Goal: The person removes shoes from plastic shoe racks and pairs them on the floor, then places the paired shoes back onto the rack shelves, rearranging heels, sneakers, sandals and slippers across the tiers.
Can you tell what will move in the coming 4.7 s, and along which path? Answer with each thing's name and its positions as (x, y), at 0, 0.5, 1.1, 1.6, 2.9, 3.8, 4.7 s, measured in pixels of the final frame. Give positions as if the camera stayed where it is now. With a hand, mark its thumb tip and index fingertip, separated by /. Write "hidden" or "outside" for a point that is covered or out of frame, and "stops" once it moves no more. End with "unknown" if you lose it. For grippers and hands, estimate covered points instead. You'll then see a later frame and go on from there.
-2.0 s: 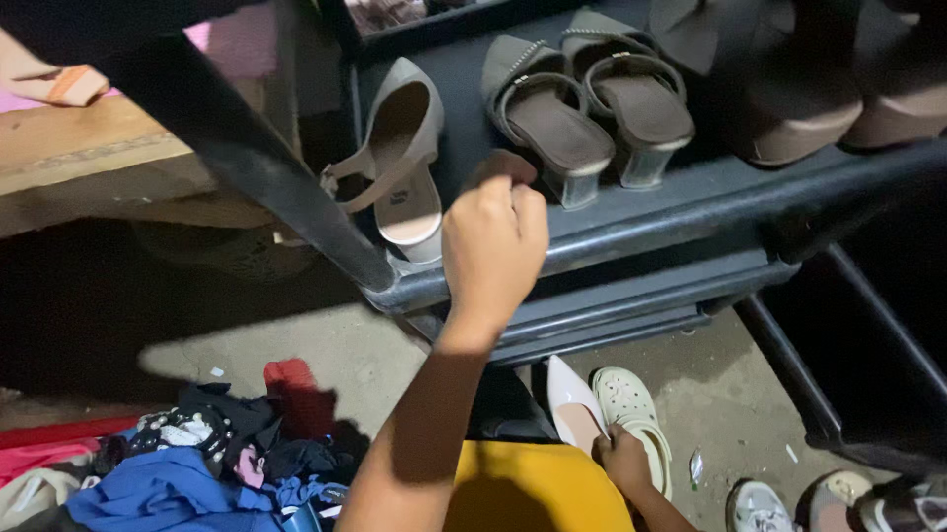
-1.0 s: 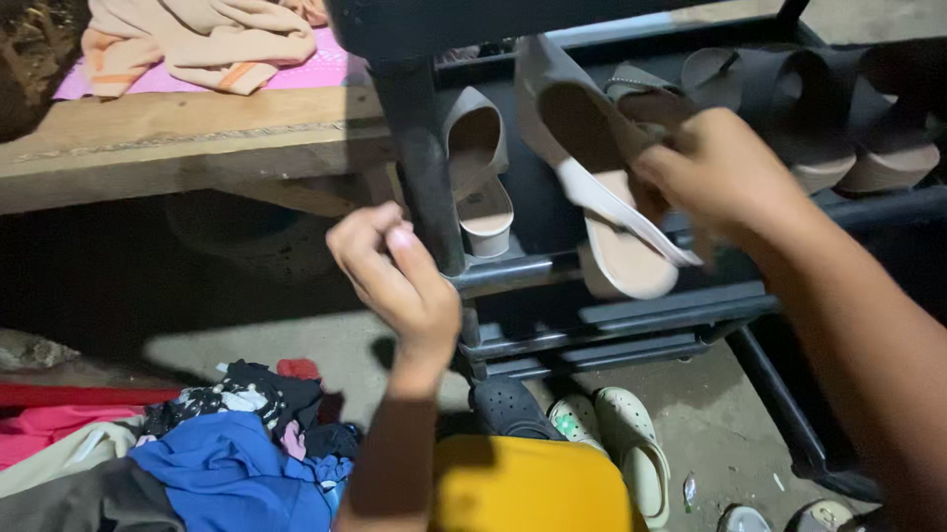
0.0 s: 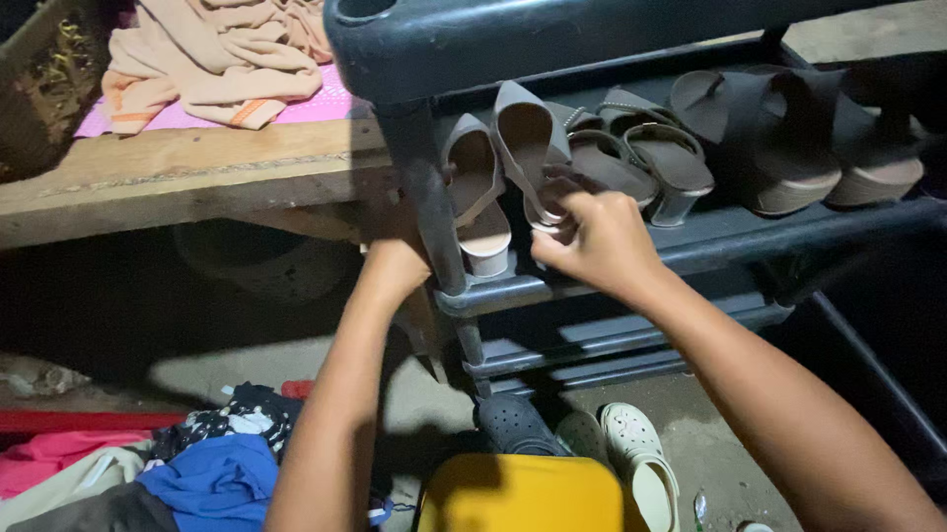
beige slingback heel: (475, 192) (473, 191) (484, 183) (456, 156) (468, 187) (494, 186) (494, 186)
beige slingback heel: (533, 155) (525, 142) (545, 127) (539, 136) (547, 167) stops
studded mule with clear heel: (604, 163) (604, 163) (604, 163) (604, 163) (604, 163) (604, 163) (622, 151)
dark platform sandal: (861, 140) (861, 140) (861, 140) (861, 140) (861, 140) (861, 140) (917, 156)
left hand: (453, 230)/(451, 206) (476, 217)/(466, 186) (490, 237)/(477, 214) (478, 186)/(461, 148) (441, 220)/(453, 210) (699, 243)/(697, 188) (681, 213)/(722, 186)
right hand: (537, 239)/(557, 219) (554, 181)/(564, 145) (545, 181)/(564, 144) (542, 216)/(540, 198) (634, 228)/(671, 181) (763, 198)/(807, 139) (823, 106)/(860, 88)

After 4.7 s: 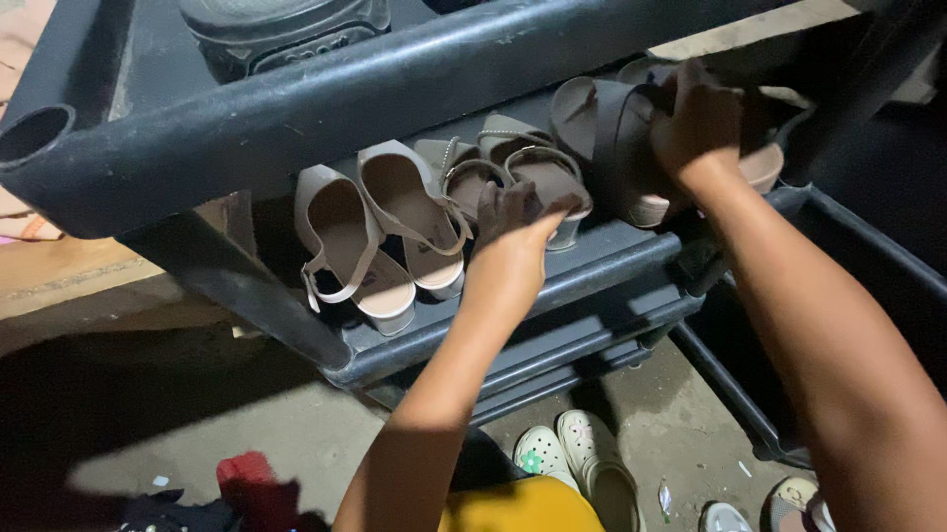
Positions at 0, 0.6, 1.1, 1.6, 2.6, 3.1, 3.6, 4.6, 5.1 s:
beige slingback heel: (352, 247) (352, 247) (352, 247) (327, 247) (318, 254) (333, 242) (343, 234) stops
beige slingback heel: (413, 216) (413, 216) (413, 216) (399, 211) (395, 237) (403, 233) (414, 218) stops
dark platform sandal: (610, 148) (624, 148) (618, 182) stops
dark platform sandal: (732, 136) (735, 132) (698, 134) stops
left hand: (541, 232)/(569, 199) (541, 239)/(579, 202) (476, 306)/(473, 263) (381, 328)/(378, 308) (388, 318)/(377, 303) (393, 307)/(382, 297) (383, 323)/(375, 316) (529, 425)/(510, 442) (529, 412)/(524, 415)
right hand: (654, 102)/(678, 82) (668, 105)/(694, 71) (485, 248)/(492, 214) (415, 286)/(439, 263) (415, 316)/(415, 275) (413, 310)/(421, 286) (516, 258)/(544, 207) (599, 411)/(601, 382) (595, 459)/(597, 425)

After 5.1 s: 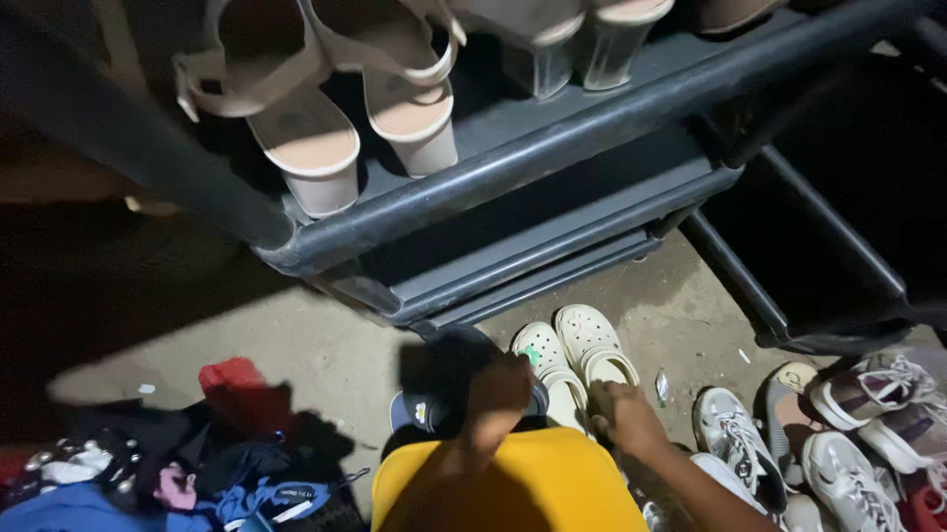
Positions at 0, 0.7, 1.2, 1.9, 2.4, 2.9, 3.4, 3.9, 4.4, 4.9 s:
cream clog with green flower: (550, 375) (579, 372) (667, 321) (610, 202) (605, 172) (601, 170) (566, 153) stops
cream clog: (596, 355) (630, 350) (742, 284) (691, 145) (681, 138) (681, 138) (672, 118) stops
dark clog with flower charm: (432, 396) (432, 396) (432, 396) hidden hidden hidden hidden (450, 409) (464, 418) (449, 292)
dark clog: (476, 362) (476, 362) (476, 362) (476, 362) (476, 362) (476, 362) (476, 362) (482, 353) (535, 403) (556, 320)
left hand: (530, 368)/(524, 371) (546, 416)/(548, 409) (680, 456)/(684, 431) (605, 271)/(604, 227) (604, 227)/(603, 181) (596, 217)/(604, 172) (501, 323)/(500, 307) (425, 395)/(401, 387) (445, 390)/(445, 386) (392, 317)/(373, 279)
right hand: (599, 421)/(603, 383) (609, 373)/(624, 378) (723, 344)/(729, 335) (649, 207)/(669, 176) (652, 184)/(674, 161) (646, 181)/(676, 169) (613, 262)/(617, 241) (521, 388)/(527, 355) (549, 394)/(558, 392) (594, 332)/(620, 323)

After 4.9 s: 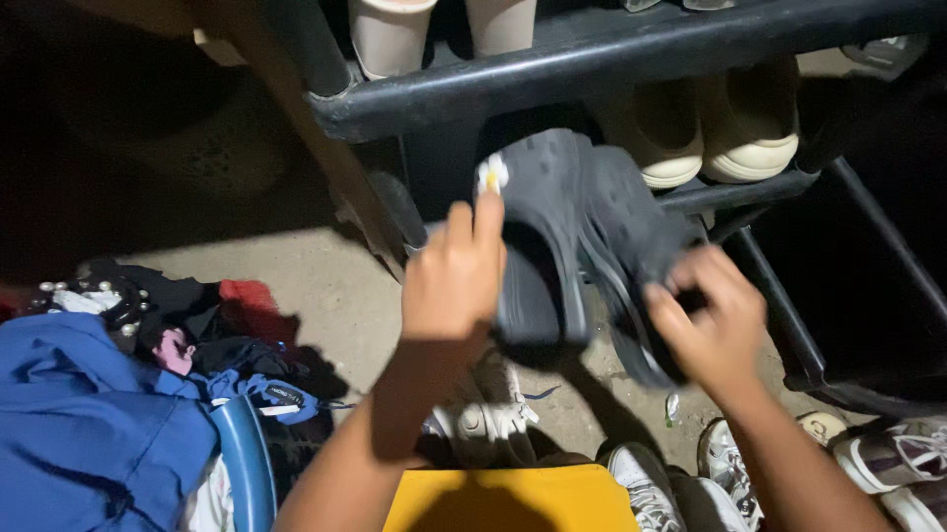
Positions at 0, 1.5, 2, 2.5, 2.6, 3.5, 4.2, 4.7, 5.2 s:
cream clog: (750, 126) (750, 126) (750, 126) (757, 134) (752, 134) (718, 138) stops
dark clog with flower charm: (533, 236) (476, 197) (473, 185) (481, 190) (482, 190) (473, 182) stops
dark clog: (636, 263) (557, 182) (551, 171) stops
pair of white canvas sneakers: (488, 414) (488, 414) (488, 414) (488, 414) (488, 414) (488, 414) (486, 382) (516, 371) (560, 353)
left hand: (487, 242)/(483, 204) (496, 234)/(495, 206) (490, 234)/(488, 203) (500, 226)/(499, 207) (500, 225)/(498, 208) (439, 356)/(435, 344) (422, 363)/(418, 354) (425, 366)/(420, 362) (472, 357)/(464, 348)
right hand: (655, 293)/(680, 290) (527, 207)/(541, 179) (690, 125)/(742, 100) (696, 99)/(720, 87) (689, 100)/(707, 91) (526, 416)/(523, 397) (513, 411)/(535, 421) (540, 367)/(542, 366) (571, 384)/(572, 388)

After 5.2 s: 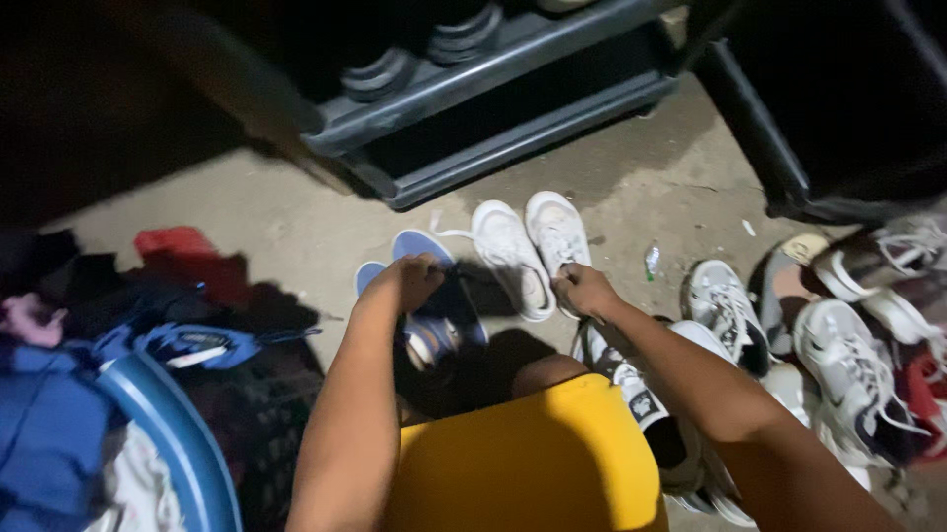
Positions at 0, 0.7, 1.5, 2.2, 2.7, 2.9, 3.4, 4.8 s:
pair of white canvas sneakers: (533, 256) (519, 230) stops
white and grey running sneaker: (727, 313) (727, 313) (727, 313) (695, 307) (679, 231) (675, 233) (623, 234) (663, 234)
white and grey running sneaker: (855, 377) (855, 377) (855, 377) (855, 377) (855, 377) (855, 377) (855, 377) (765, 279)
left hand: (440, 276)/(431, 266) (522, 271)/(523, 274) (673, 326)/(674, 324) (604, 316)/(604, 306) (642, 313)/(676, 288) (653, 322)/(678, 279) (618, 277)/(612, 250) (629, 284)/(650, 257)
right hand: (559, 281)/(561, 284) (765, 329)/(759, 327) (738, 398)/(731, 389) (703, 342)/(717, 343) (700, 292)/(703, 290) (678, 302)/(680, 298) (751, 374)/(769, 365) (708, 332)/(729, 335)

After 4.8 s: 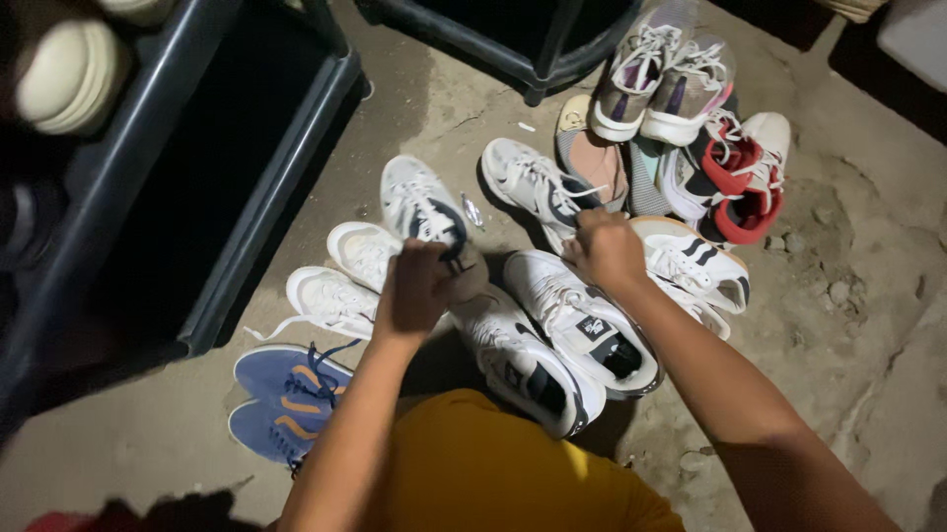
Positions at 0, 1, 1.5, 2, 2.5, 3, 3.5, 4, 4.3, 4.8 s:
white and grey running sneaker: (432, 225) (478, 204) stops
white and grey running sneaker: (542, 192) (554, 229) stops
white sneaker with black stripes: (695, 306) (638, 274) (656, 299) (589, 252) (263, 366) (243, 404) outside outside outside outside
white sneaker with black stripes: (692, 262) (677, 238) (684, 254) (630, 160) (360, 277) (354, 306) (279, 297) (93, 169) (95, 118) (96, 142)
left hand: (452, 280)/(444, 249) (494, 287)/(487, 271) (384, 334)/(378, 316) (391, 319)/(385, 316) (457, 344)/(450, 321) (491, 350)/(472, 322) (414, 339)/(375, 298) (296, 225)/(259, 205) (306, 195)/(282, 176) (319, 189)/(296, 178)
right hand: (569, 246)/(585, 235) (696, 288)/(709, 275) (716, 304)/(726, 291) (708, 250)/(697, 234) (454, 278)/(467, 263) (497, 287)/(490, 244) (473, 267)/(478, 242) (354, 156)/(354, 140) (313, 129)/(300, 111) (321, 144)/(309, 124)

